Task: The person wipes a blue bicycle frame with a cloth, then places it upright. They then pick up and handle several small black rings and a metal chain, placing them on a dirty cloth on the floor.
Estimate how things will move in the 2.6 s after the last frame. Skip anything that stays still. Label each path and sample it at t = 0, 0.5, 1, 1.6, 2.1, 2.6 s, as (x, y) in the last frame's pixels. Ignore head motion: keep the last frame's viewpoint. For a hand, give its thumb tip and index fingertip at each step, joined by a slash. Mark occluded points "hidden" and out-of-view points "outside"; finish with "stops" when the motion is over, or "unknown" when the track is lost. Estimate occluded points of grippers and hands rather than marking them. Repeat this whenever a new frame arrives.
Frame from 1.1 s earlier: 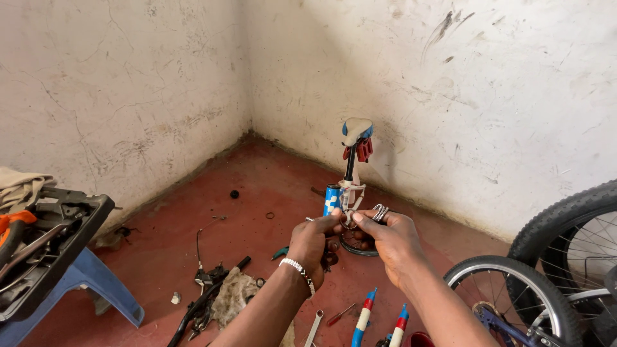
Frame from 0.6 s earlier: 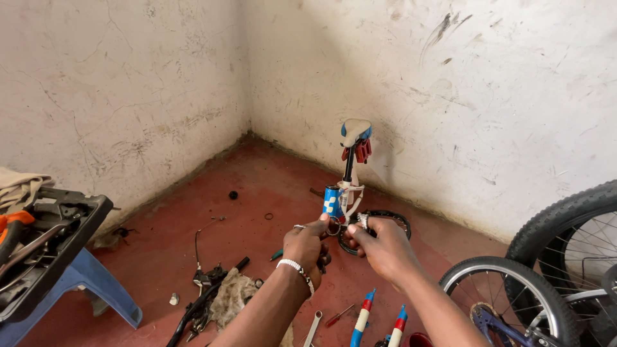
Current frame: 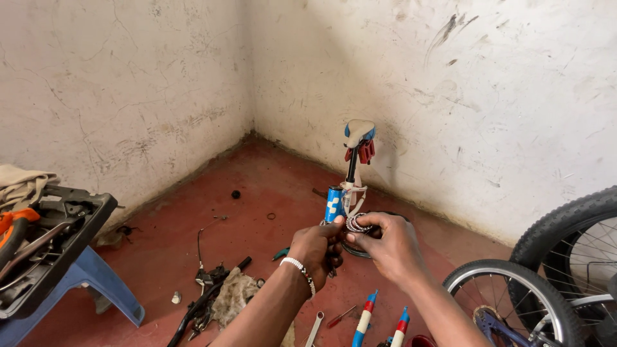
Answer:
right hand: (347, 235)/(349, 227) (346, 234)/(353, 222) (356, 228)/(351, 220) (350, 231)/(361, 209) (346, 237)/(350, 215) (346, 241)/(345, 221)

